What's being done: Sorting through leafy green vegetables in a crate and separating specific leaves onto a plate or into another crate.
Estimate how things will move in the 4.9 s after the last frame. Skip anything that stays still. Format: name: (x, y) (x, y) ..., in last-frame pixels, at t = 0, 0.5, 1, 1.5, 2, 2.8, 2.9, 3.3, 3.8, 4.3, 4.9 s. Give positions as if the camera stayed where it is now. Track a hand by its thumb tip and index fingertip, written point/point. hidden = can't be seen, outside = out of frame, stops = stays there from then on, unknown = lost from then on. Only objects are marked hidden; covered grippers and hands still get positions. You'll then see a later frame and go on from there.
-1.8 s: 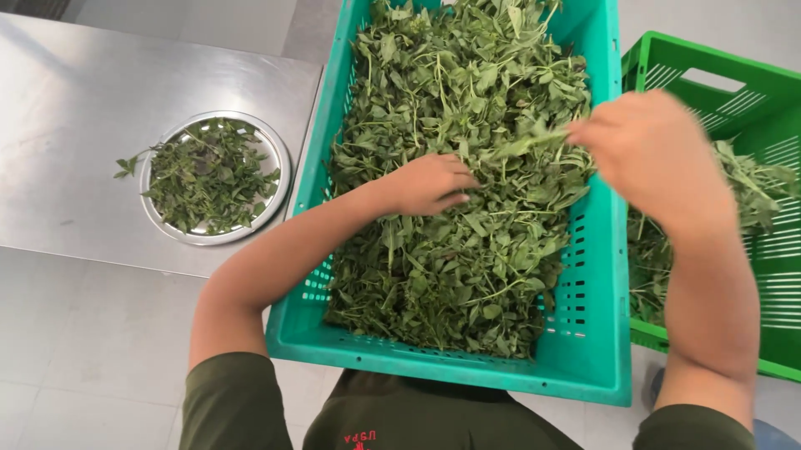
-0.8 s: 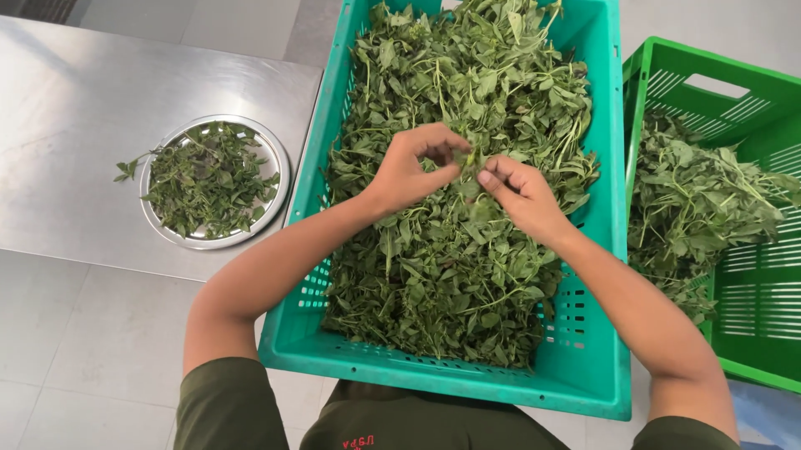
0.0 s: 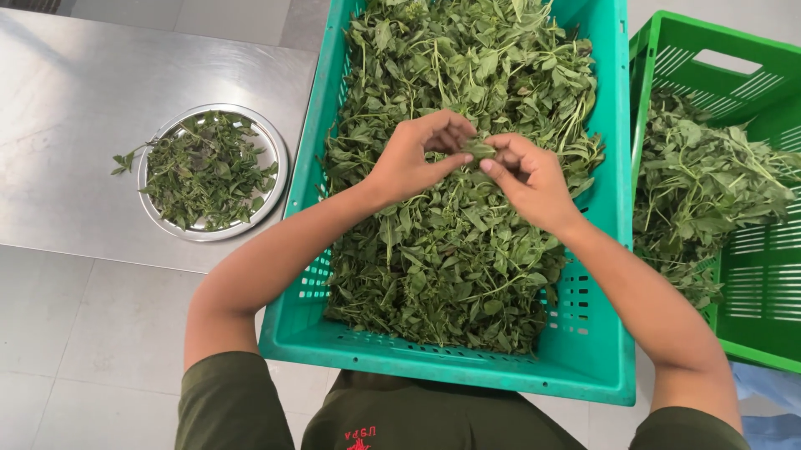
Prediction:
small leafy green sprig: (478, 150) (474, 158) (484, 214) hidden hidden hidden hidden hidden hidden hidden hidden
thin leafy green stem: hidden hidden hidden hidden (466, 174) (565, 213) (639, 168) hidden hidden hidden hidden
leafy green sprig: hidden hidden hidden hidden hidden hidden hidden hidden (474, 118) (484, 109) (697, 77)
left hand: (469, 163)/(473, 136) (474, 169)/(454, 162) (470, 218)/(469, 231) (415, 235)/(408, 221) (450, 188)/(449, 182) (425, 292)/(445, 294) (409, 304)/(436, 296) (426, 129)/(403, 125) (463, 135)/(457, 135) (472, 138)/(467, 87) (420, 299)/(437, 295)
right hand: (484, 163)/(483, 149) (476, 169)/(479, 173) (493, 224)/(495, 237) (580, 180)/(585, 153) (506, 162)/(498, 139) (558, 192)/(550, 202) (638, 132)/(623, 140) (673, 178)/(748, 129) (485, 134)/(486, 118) (511, 126)/(493, 128) (696, 85)/(689, 69)

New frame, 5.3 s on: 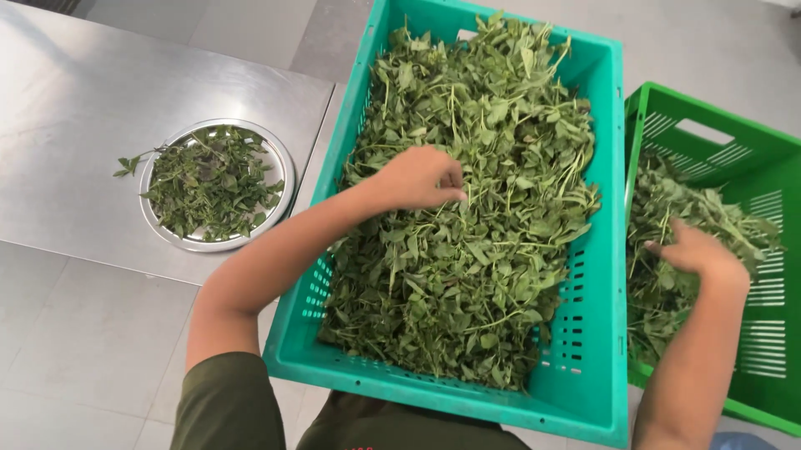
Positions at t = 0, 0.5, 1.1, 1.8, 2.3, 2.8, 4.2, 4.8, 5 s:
large broad-leaved green sprig: hidden hidden (498, 56) (494, 136) (490, 165) (504, 230) (513, 165) (578, 158) (523, 155)
left hand: (463, 204)/(456, 194) (431, 57)/(420, 36) (497, 26)/(491, 25) (480, 136)/(476, 118) (485, 169)/(478, 156) (478, 228)/(468, 231) (496, 182)/(473, 184) (484, 208)/(479, 201) (501, 173)/(497, 159)
right hand: (652, 243)/(682, 215) (622, 230)/(642, 184) (543, 172)/(556, 139) (500, 162)/(504, 164) (499, 165)/(499, 158) (507, 223)/(505, 223) (525, 153)/(528, 146) (585, 134)/(591, 119) (541, 141)/(544, 131)

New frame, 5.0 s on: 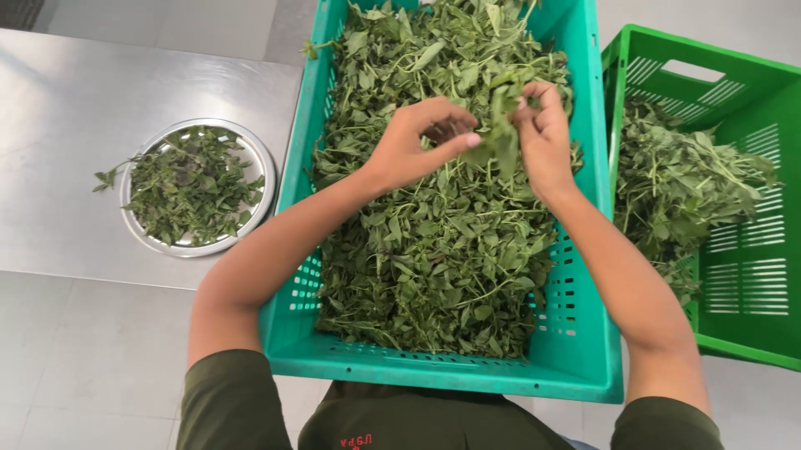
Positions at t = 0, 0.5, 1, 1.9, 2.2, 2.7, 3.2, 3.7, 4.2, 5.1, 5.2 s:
large broad-leaved green sprig: (503, 122) (476, 139) (518, 185) (534, 163) (514, 134) (495, 150) (468, 149) (761, 83) hidden hidden hidden
left hand: (476, 145)/(472, 130) (464, 143)/(460, 135) (440, 230)/(429, 237) (468, 151)/(454, 175) (461, 136)/(463, 147) (473, 143)/(466, 151) (467, 141)/(466, 152) (406, 304)/(430, 294) (412, 297)/(435, 282) (458, 135)/(470, 143) (465, 147)/(471, 148)
right hand: (520, 106)/(521, 95) (486, 132)/(481, 134) (509, 170)/(497, 168) (518, 141)/(521, 157) (510, 119)/(496, 121) (485, 132)/(474, 139) (478, 138)/(474, 135) (793, 73)/(785, 72) (490, 123)/(490, 107) (484, 160)/(484, 149) (480, 166)/(481, 155)

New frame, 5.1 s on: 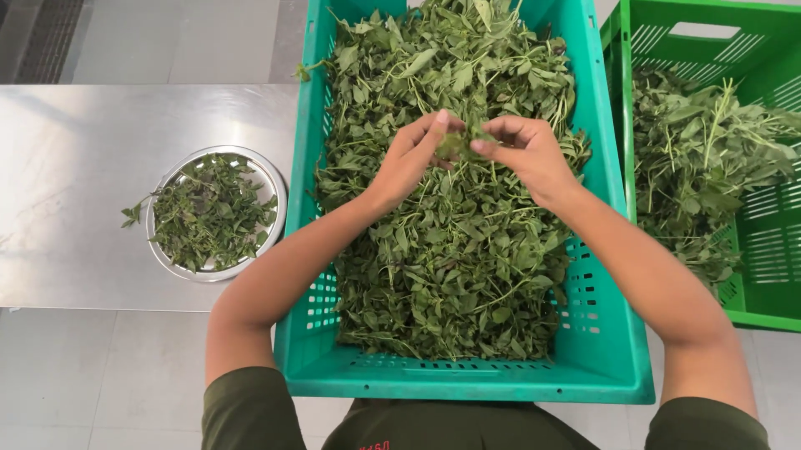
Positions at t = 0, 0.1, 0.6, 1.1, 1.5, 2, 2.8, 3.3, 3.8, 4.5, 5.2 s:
short leafy green sprig: (461, 144) (471, 136) (460, 140) (470, 156) (548, 112) hidden hidden hidden hidden hidden hidden
big bunch of leafy greens: hidden hidden hidden hidden hidden hidden (454, 177) (454, 145) (472, 100) (502, 60) (477, 79)
left hand: (449, 126)/(463, 132) (458, 137)/(465, 138) (446, 144)/(446, 122) (458, 173)/(456, 164) (428, 295)/(439, 297) (446, 181)/(445, 153) (419, 230)/(427, 205) (404, 90)/(399, 80) (390, 59)/(396, 60) (440, 184)/(444, 130) (438, 156)/(431, 137)
right hand: (480, 147)/(479, 136) (477, 154)/(477, 143) (471, 160)/(480, 136) (483, 169)/(480, 165) (554, 122)/(554, 132) (558, 126)/(581, 81) (489, 215)/(464, 164) (493, 170)/(480, 124) (520, 74)/(529, 27) (565, 3)/(565, 20) (461, 170)/(481, 165)

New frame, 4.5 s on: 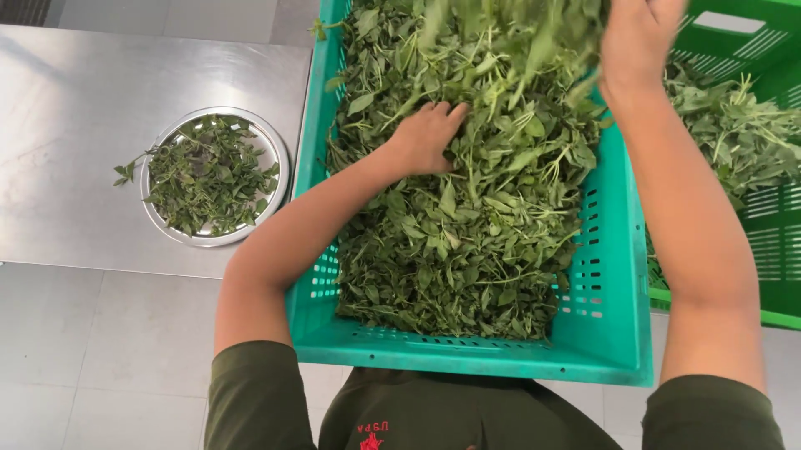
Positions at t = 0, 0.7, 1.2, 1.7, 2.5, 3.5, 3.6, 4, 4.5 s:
big bunch of leafy greens: (532, 37) (506, 57) hidden hidden hidden hidden hidden hidden hidden
small leafy green sprig: hidden hidden (502, 102) (495, 121) (503, 202) (494, 130) (493, 135) (656, 27) hidden
left hand: (453, 168)/(463, 110) (456, 138)/(449, 116) (449, 123)/(466, 86) (479, 133)/(482, 118) (478, 172)/(464, 175) (485, 130)/(481, 127) (488, 133)/(482, 127) (473, 115)/(466, 109) (474, 149)/(469, 132)
right hand: outside (478, 155)/(499, 152) (518, 119)/(513, 108) (504, 133)/(491, 127) (503, 173)/(504, 186) (501, 141)/(496, 121) (499, 142)/(495, 129) (674, 61)/(660, 51) (538, 127)/(552, 95)

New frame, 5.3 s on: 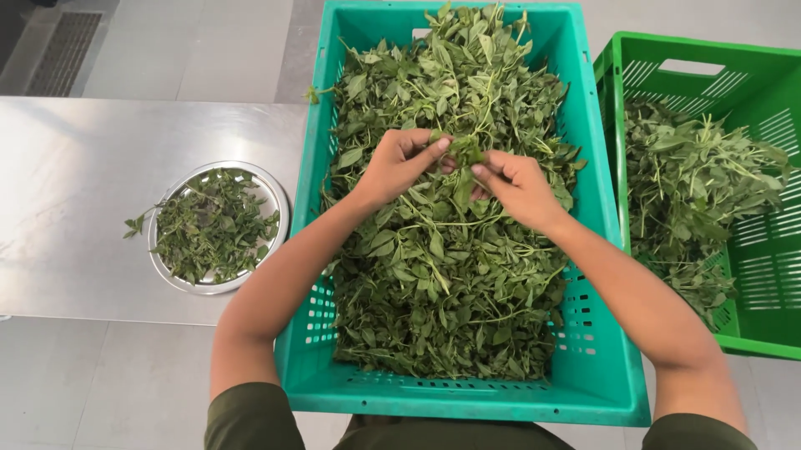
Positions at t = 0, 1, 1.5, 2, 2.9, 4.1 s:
bright green leafy sprig: (464, 160) (476, 165) (488, 177) (491, 153) hidden hidden
left hand: (444, 145)/(456, 144) (464, 216)/(456, 214) (454, 146)/(456, 147) (456, 230)/(470, 227) (434, 146)/(430, 141) (451, 161)/(451, 151)
right hand: (475, 171)/(466, 169) (472, 169)/(480, 171) (478, 169)/(479, 173) (494, 151)/(483, 149) (660, 153)/(705, 111) (467, 174)/(465, 178)

